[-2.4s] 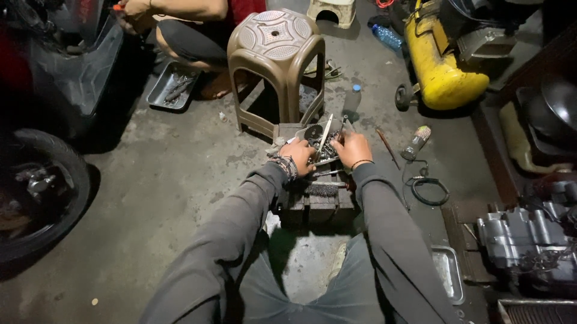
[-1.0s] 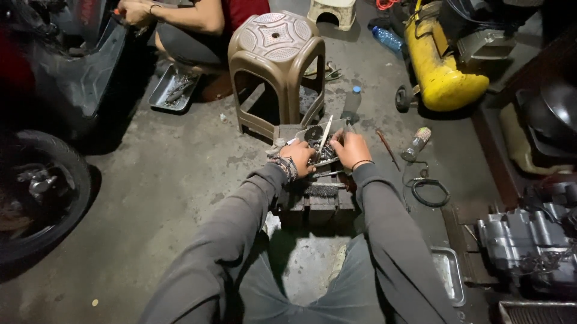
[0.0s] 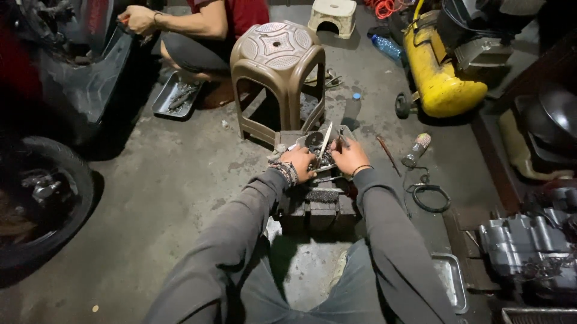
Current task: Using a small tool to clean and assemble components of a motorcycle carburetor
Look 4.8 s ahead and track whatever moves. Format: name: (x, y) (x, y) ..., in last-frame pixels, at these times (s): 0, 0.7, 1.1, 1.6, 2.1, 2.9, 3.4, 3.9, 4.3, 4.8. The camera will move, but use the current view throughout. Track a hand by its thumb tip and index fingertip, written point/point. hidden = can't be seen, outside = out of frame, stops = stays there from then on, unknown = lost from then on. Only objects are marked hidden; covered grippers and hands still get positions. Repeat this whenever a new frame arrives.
T-handle socket wrench: (340, 139) (336, 145) (344, 143) (344, 143) (347, 146) (343, 148) (344, 133) (334, 149) (319, 189) (331, 191)
right hand: (333, 151)/(333, 148) (331, 154)/(338, 154) (333, 153)/(335, 154) (332, 154)/(334, 153) (333, 154)/(333, 153) (334, 156)/(331, 154) (336, 152)/(338, 149) (332, 156)/(329, 147) (329, 166)/(324, 164) (336, 155)/(328, 156)

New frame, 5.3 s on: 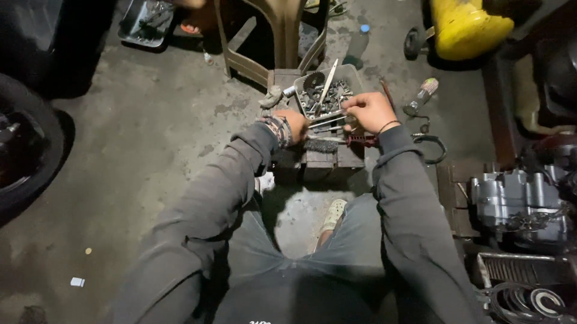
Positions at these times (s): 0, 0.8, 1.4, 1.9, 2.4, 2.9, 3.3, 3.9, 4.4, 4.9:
T-handle socket wrench: (323, 122) (298, 105) (325, 115) (332, 114) (331, 113) (321, 130) stops
small silver flanged metal part: hidden (289, 126) (289, 126) (289, 126) (289, 126) (289, 126) (289, 126) (285, 116) (306, 73) (307, 81)
thin metal scraper tool: hidden hidden (369, 95) (363, 99) (362, 102) (361, 102) (360, 100) (360, 102) (354, 96) (349, 89)
left hand: (303, 135)/(298, 134) (283, 115)/(274, 125) (307, 132)/(311, 128) (315, 124)/(314, 123) (317, 120)/(317, 121) (279, 118)/(273, 119) (281, 124)/(284, 107) (282, 126)/(281, 101) (294, 83)/(308, 43) (302, 91)/(310, 67)
right hand: (346, 113)/(340, 109) (338, 122)/(342, 126) (375, 109)/(376, 104) (368, 107)/(368, 102) (368, 109)/(368, 104) (368, 107)/(366, 103) (365, 107)/(365, 103) (367, 107)/(365, 103) (363, 100)/(363, 95) (355, 94)/(356, 88)

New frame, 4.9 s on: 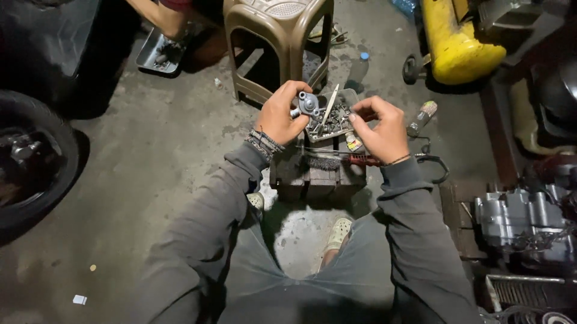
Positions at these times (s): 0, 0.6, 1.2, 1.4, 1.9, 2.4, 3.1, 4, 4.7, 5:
thin metal scraper tool: (348, 111) (347, 112) (360, 105) (344, 111) (346, 113) (355, 110) (352, 116) (361, 109) (349, 107) (329, 114)
left hand: (303, 114)/(310, 92) (308, 120)/(314, 101) (304, 118)/(308, 98) (307, 121)/(312, 100) (305, 119)/(308, 97) (301, 113)/(302, 92) (306, 121)/(312, 101) (308, 119)/(311, 101) (310, 112)/(315, 91) (315, 118)/(319, 102)
right hand: (353, 116)/(355, 110) (349, 116)/(351, 112) (361, 109)/(361, 105) (349, 118)/(349, 113) (350, 119)/(350, 116) (357, 114)/(355, 111) (355, 119)/(354, 114) (363, 112)/(360, 109) (354, 111)/(351, 109) (337, 119)/(333, 114)

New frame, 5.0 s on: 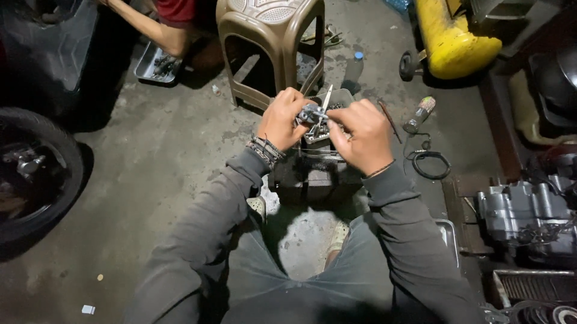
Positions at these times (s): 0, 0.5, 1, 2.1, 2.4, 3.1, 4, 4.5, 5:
small silver flanged metal part: (308, 115) (309, 113) (308, 108) (300, 101) (305, 103) (292, 96) (306, 104) (309, 113) (311, 112)
thin metal scraper tool: (323, 116) (325, 112) (328, 113) (339, 104) (330, 109) (332, 106) (357, 103) (348, 109) (332, 115)
left hand: (310, 120)/(314, 105) (312, 115)/(313, 101) (310, 117)/(312, 99) (307, 111)/(305, 89) (311, 110)/(310, 88) (304, 106)/(296, 95) (311, 116)/(313, 99) (309, 118)/(318, 101) (309, 116)/(319, 99)
right hand: (331, 121)/(327, 116) (333, 118)/(329, 113) (332, 118)/(330, 112) (348, 109)/(346, 105) (334, 114)/(333, 109) (340, 112)/(338, 106) (360, 108)/(360, 102) (351, 112)/(346, 108) (340, 118)/(336, 114)

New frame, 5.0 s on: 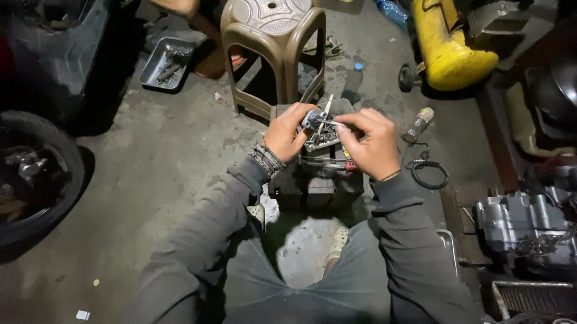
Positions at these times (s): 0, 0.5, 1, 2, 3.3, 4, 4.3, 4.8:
thin metal scraper tool: (334, 123) (330, 132) (328, 127) (340, 117) (355, 118) (341, 130) (361, 119) (354, 125)
left hand: (311, 124)/(320, 108) (305, 121)/(312, 102) (304, 120)/(310, 103) (311, 129)/(312, 110) (305, 133)/(311, 112) (304, 139)/(312, 119) (305, 136)/(313, 116) (313, 132)/(320, 118)
right hand: (341, 126)/(337, 122) (342, 135)/(339, 137) (339, 132)/(336, 133) (349, 119)/(345, 116) (359, 123)/(356, 120) (344, 134)/(341, 131) (365, 123)/(358, 118) (356, 129)/(351, 124)

